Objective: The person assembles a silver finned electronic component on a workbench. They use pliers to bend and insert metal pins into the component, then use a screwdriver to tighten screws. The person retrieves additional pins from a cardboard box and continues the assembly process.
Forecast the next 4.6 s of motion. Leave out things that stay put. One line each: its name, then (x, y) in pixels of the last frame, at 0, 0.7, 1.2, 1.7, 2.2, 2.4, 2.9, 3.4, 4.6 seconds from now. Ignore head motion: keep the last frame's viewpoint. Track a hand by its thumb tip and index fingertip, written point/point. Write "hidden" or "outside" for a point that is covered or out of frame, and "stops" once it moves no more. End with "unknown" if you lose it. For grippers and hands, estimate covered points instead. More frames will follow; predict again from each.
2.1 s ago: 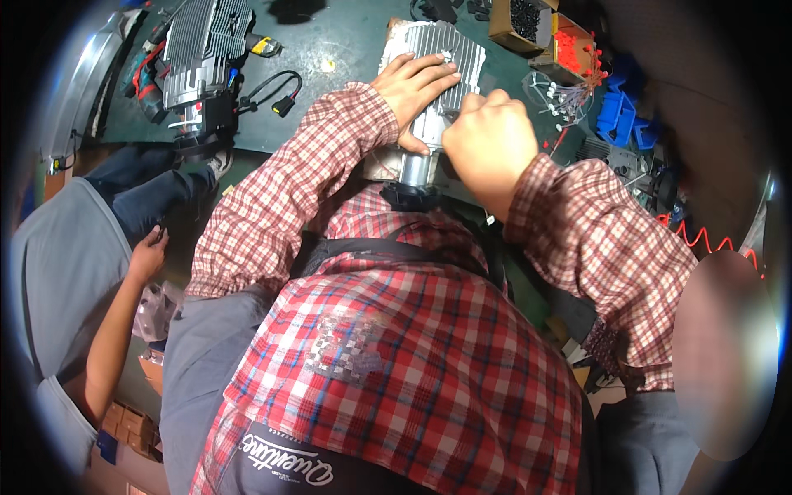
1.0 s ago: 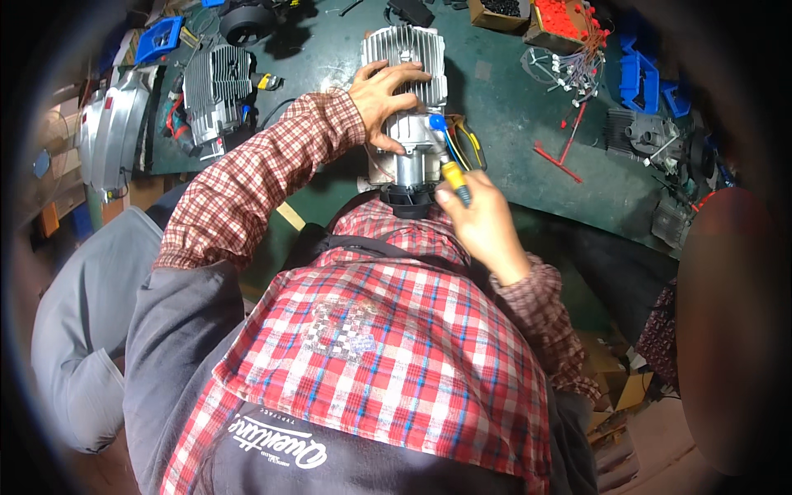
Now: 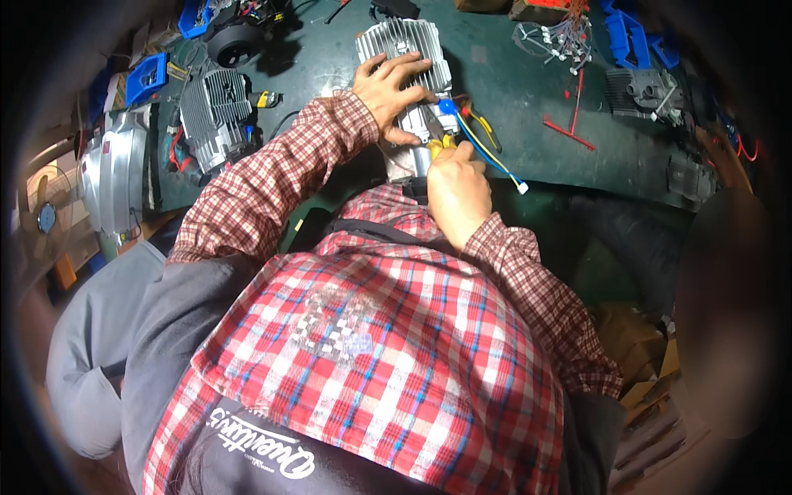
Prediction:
yellow-handled needle-nose pliers: (439, 140) (443, 138) (453, 141) (466, 145) (450, 143) (437, 145) (452, 146) (449, 142) (508, 147)
left hand: (417, 142)/(430, 95) (421, 134)/(439, 62) (423, 136)/(442, 70) (423, 143)/(438, 73) (413, 152)/(422, 79) (410, 151)/(420, 79) (407, 155)/(415, 79) (407, 154)/(419, 79) (416, 149)/(422, 105)
right hand: (447, 166)/(458, 164) (448, 165)/(460, 156) (451, 170)/(468, 165) (467, 174)/(479, 165) (457, 178)/(465, 167) (449, 173)/(459, 173) (457, 176)/(468, 168) (457, 175)/(466, 164) (495, 172)/(506, 171)

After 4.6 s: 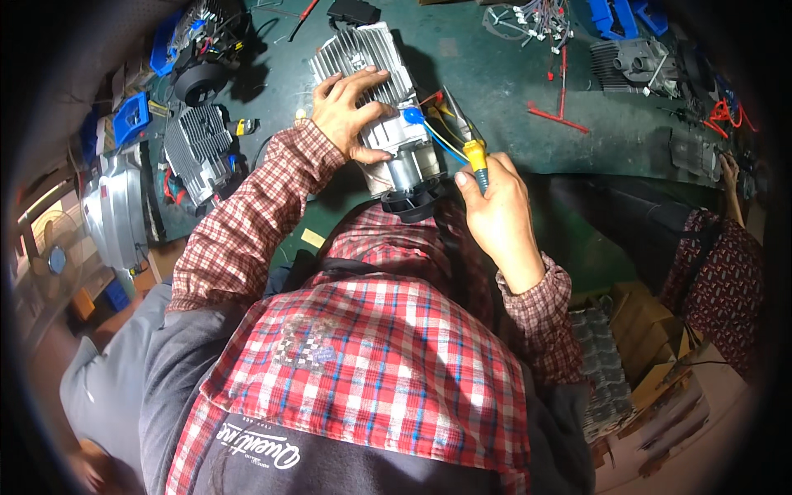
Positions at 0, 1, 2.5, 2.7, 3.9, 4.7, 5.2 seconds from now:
silver finned component: (377, 109) (386, 105) (394, 103) (387, 104) (387, 103) (393, 105) (394, 100)
yellow-handled needle-nose pliers: (471, 147) (432, 145) (468, 78) stops
left hand: (387, 158)/(387, 112) (375, 147)/(403, 97) (379, 106)/(341, 89) (371, 110)/(333, 94) (373, 112)/(349, 114) (375, 105)/(353, 111) (375, 105)/(345, 98)
right hand: (462, 174)/(476, 171) (424, 175)/(440, 162) (458, 92)/(471, 81) (420, 109)/(436, 108) (398, 122)/(407, 116) (438, 139)/(451, 144) (423, 133)/(435, 123)

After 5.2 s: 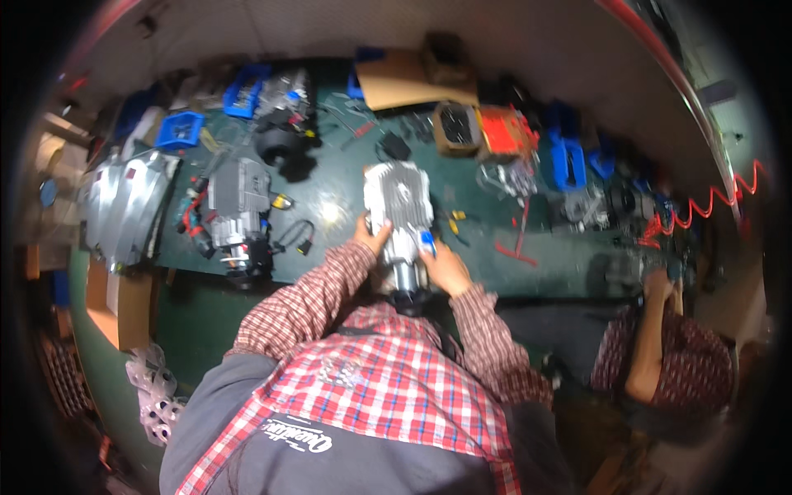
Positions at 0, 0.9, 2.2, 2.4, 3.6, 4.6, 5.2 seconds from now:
left hand: (389, 223)/(364, 210) (309, 154)/(301, 150) (292, 167)/(290, 166) (296, 159)/(295, 159) (292, 152)/(291, 159) (280, 193)/(286, 189) (357, 263)/(352, 255)
right hand: (420, 252)/(428, 247) (256, 302)/(254, 282) (224, 321)/(224, 311) (239, 331)/(240, 323) (287, 316)/(285, 311) (454, 267)/(461, 257) (429, 269)/(437, 269)

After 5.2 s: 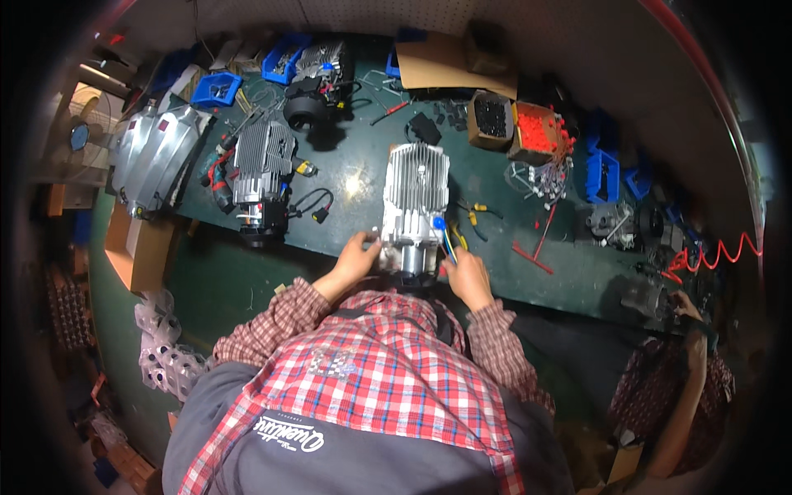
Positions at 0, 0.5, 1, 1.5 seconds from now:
black plastic module with wires: (424, 127) (424, 127) (421, 94) (399, 203)
left hand: (376, 244)/(373, 235) (409, 121)/(395, 104) (418, 109)/(418, 86) (384, 193)/(405, 147)
right hand: (445, 261)/(454, 263) (470, 248)/(473, 244) (503, 260)/(507, 256) (380, 231)/(415, 175)

